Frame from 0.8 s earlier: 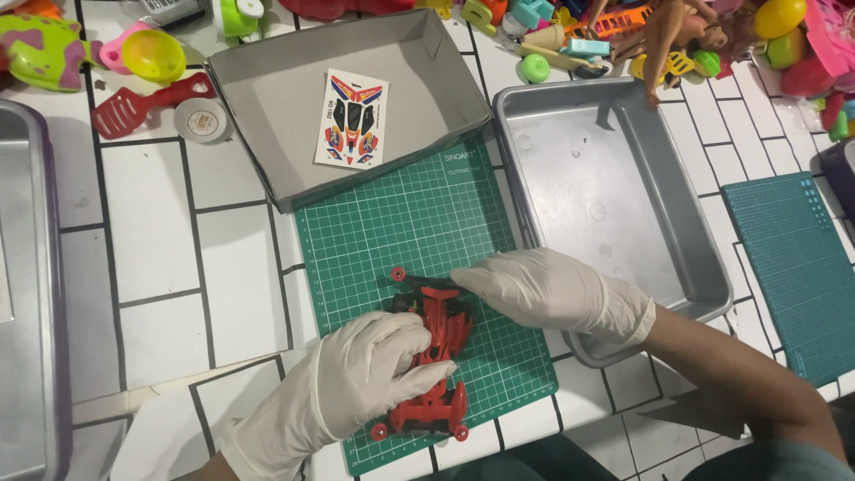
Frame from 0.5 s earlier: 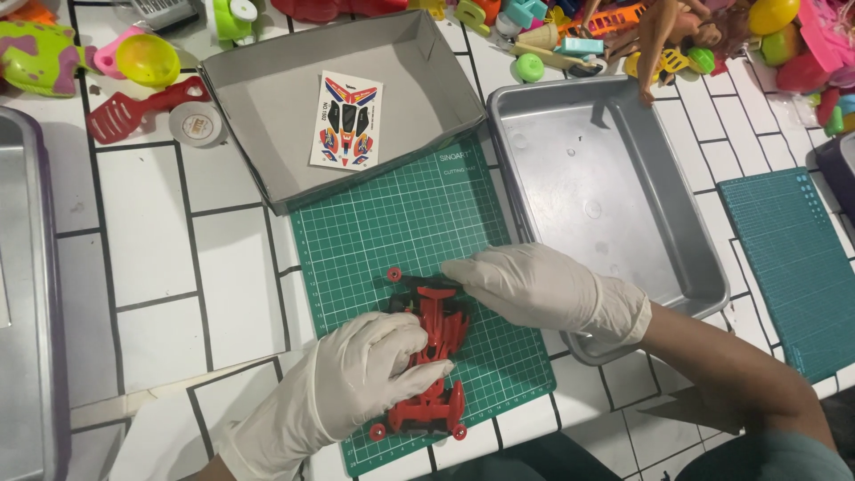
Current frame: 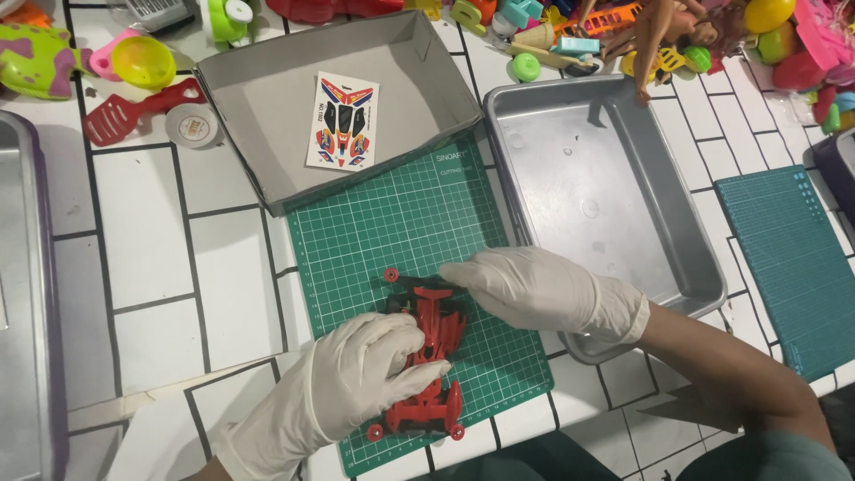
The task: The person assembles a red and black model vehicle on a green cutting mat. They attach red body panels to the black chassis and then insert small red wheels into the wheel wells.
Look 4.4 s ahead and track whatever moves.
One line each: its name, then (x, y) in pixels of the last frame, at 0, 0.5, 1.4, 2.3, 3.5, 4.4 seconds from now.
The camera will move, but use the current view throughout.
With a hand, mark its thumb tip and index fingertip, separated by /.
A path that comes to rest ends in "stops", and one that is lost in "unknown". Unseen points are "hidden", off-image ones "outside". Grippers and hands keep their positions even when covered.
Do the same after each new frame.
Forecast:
left hand: (442, 372)/(414, 351) (444, 370)/(410, 358) (444, 370)/(404, 367) (443, 367)/(397, 372) (441, 369)/(400, 370) (443, 363)/(391, 373)
right hand: (479, 282)/(448, 268) (468, 276)/(443, 258) (475, 256)/(460, 231) (475, 283)/(469, 258) (470, 284)/(465, 274) (474, 281)/(469, 283)

